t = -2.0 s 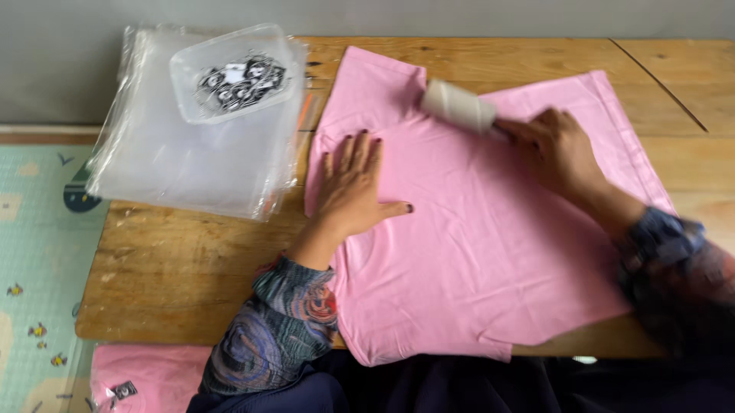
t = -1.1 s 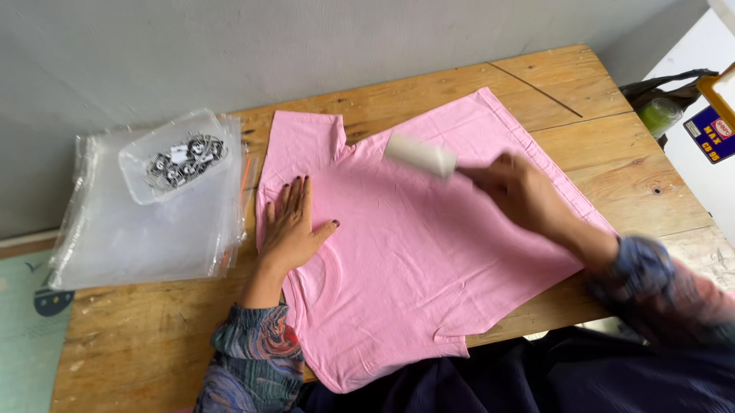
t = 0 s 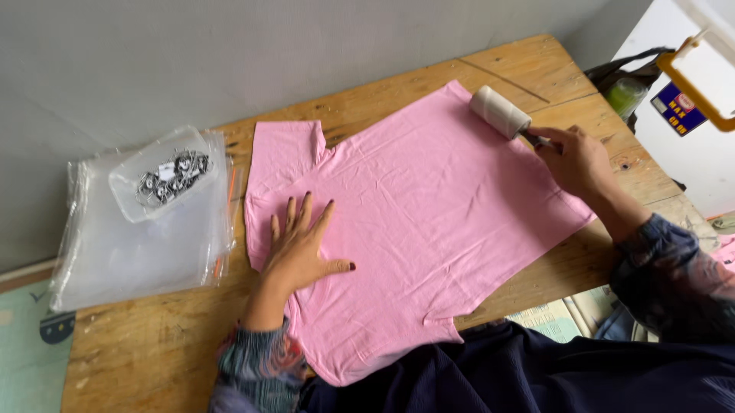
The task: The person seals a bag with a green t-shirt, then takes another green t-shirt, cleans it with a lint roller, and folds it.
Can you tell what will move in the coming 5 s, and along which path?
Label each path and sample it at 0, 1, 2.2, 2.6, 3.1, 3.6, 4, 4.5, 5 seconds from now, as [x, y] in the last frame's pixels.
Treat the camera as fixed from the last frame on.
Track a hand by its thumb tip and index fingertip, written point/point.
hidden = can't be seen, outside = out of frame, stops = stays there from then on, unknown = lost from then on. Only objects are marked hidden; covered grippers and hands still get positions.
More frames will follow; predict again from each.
pink t-shirt: [402, 224] [402, 224] [410, 224] [411, 204] [400, 201] stops
lint roller: [502, 114] [490, 236] [381, 121] [454, 100] [462, 121] [389, 171] [453, 82] [474, 110] [482, 162]
left hand: [355, 266]/[330, 202] [379, 306]/[344, 252] [340, 199]/[307, 176] [339, 174]/[312, 148] [339, 173]/[311, 143] [315, 138]/[305, 125] [321, 144]/[310, 133] [356, 175]/[328, 145] [384, 235]/[361, 164]
right hand: [539, 151]/[525, 135] [562, 273]/[543, 251] [429, 142]/[417, 133] [498, 124]/[486, 110] [509, 140]/[495, 126] [451, 181]/[434, 164] [479, 118]/[468, 104] [504, 145]/[491, 127] [522, 204]/[507, 178]

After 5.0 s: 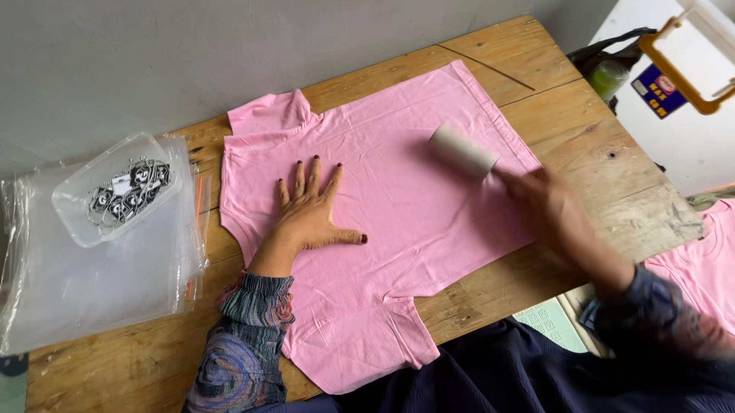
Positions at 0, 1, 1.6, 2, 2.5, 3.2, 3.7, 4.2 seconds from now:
pink t-shirt: [373, 206] [373, 206] [373, 206] [373, 206] [373, 206] [373, 206] [373, 206] [400, 199]
lint roller: [465, 153] [525, 200] [526, 141] [520, 94] [510, 73] [494, 37] stops
left hand: [368, 243]/[337, 166] [363, 241]/[335, 164] [364, 242]/[336, 165] [365, 245]/[336, 167] [366, 245]/[336, 168] [366, 245]/[337, 168] [451, 334]/[438, 276] outside/[315, 404]
right hand: [510, 198]/[493, 172] [577, 255]/[560, 229] [569, 193]/[560, 167] [555, 127]/[553, 117] unknown

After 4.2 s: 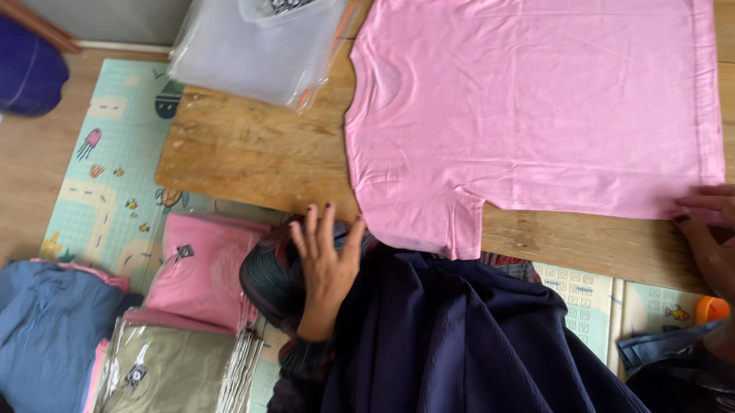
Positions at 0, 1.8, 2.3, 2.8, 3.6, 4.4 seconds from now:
pink t-shirt: [528, 109] [539, 63] [534, 92] [535, 76] [516, 76] [516, 76]
left hand: [353, 233]/[361, 219] [420, 52]/outside [394, 47]/outside [353, 144]/[340, 107] [459, 178]/[440, 126] [447, 174]/[410, 120]

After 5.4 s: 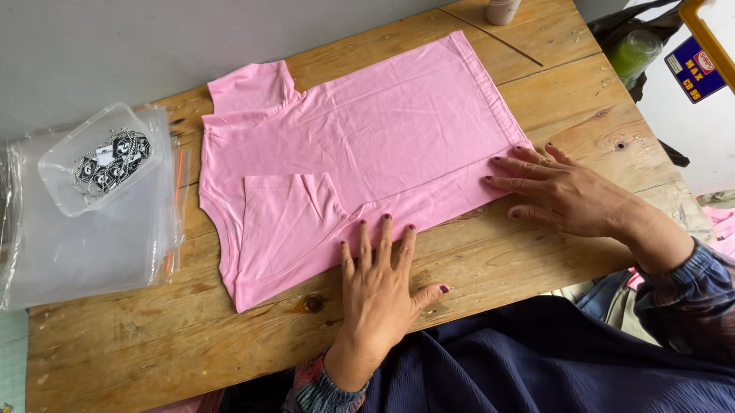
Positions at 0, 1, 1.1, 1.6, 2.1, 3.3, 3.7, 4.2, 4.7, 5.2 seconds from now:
pink t-shirt: [362, 161] [395, 157] [397, 157] [378, 165] [386, 174] [386, 174] [381, 166] [372, 176] [379, 161] [364, 171]
left hand: [447, 290]/[410, 226] [227, 95]/[219, 95] [221, 91]/[220, 92] [205, 190]/[198, 176] [189, 182]/[207, 160] [323, 159]/[291, 131] [422, 119]/[379, 88] [516, 103]/[494, 76] [546, 160]/[545, 166] [451, 183]/[447, 190]
right hand: [512, 217]/[483, 177] [441, 51]/[430, 35] [444, 45]/[436, 39] [462, 76]/[459, 67] [470, 73]/[466, 57] [490, 58]/[477, 52] [493, 57]/[483, 58] [499, 56]/[488, 44] [484, 58]/[479, 58] [461, 24]/[453, 9]

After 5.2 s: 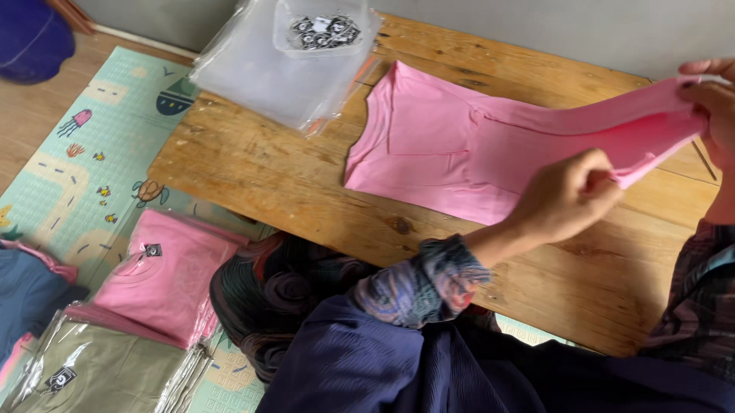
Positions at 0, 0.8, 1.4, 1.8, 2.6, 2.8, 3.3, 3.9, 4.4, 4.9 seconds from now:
pink t-shirt: [505, 155] [402, 148] [476, 169] [510, 173] [505, 176] [513, 178] [513, 179] [516, 168] stops
left hand: [613, 188]/[600, 194] [331, 170]/[321, 157] [405, 91]/[411, 78] [426, 112]/[445, 109] [435, 133]/[429, 130] [434, 131]/[429, 127] [432, 125]/[429, 124] [429, 116]/[433, 112] [447, 144]/[454, 116] [439, 130]/[444, 104]
right hand: [679, 91]/[683, 75] [389, 53]/[393, 41] [507, 192]/[486, 146] [475, 124]/[465, 113] [484, 106]/[485, 103] [551, 100]/[544, 95] [562, 103]/[559, 103] [529, 140]/[524, 106] [472, 208]/[476, 160] [479, 188]/[477, 156]

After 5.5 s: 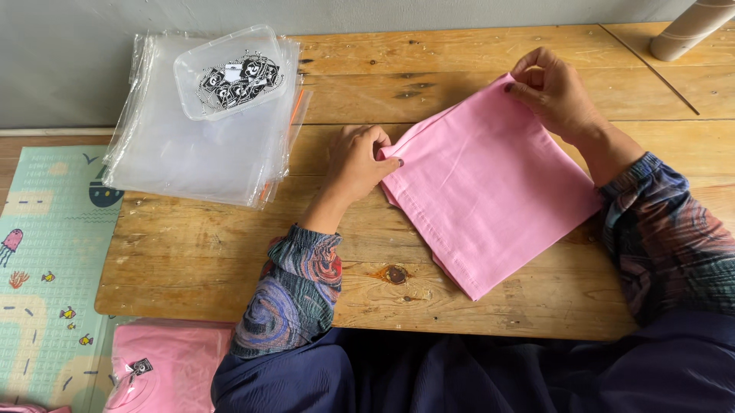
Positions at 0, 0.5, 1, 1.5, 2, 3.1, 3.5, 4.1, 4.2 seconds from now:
pink t-shirt: [491, 186] [529, 48] [476, 166] [473, 154] [479, 159] [477, 170] [458, 161] stops
left hand: [397, 162]/[386, 151] [396, 52]/[408, 22] [338, 158]/[340, 150] [373, 149]/[367, 152] [374, 143]/[361, 132] [454, 188]/[413, 117] [456, 199]/[416, 130] [425, 191]/[413, 146] [420, 193]/[412, 149]
right hand: [506, 88]/[515, 75] outside [489, 314]/[468, 286] [470, 272]/[463, 256] [470, 274]/[469, 264] [484, 135]/[482, 80] [434, 86]/[441, 28] [256, 81]/[237, 65] [259, 79]/[239, 64]

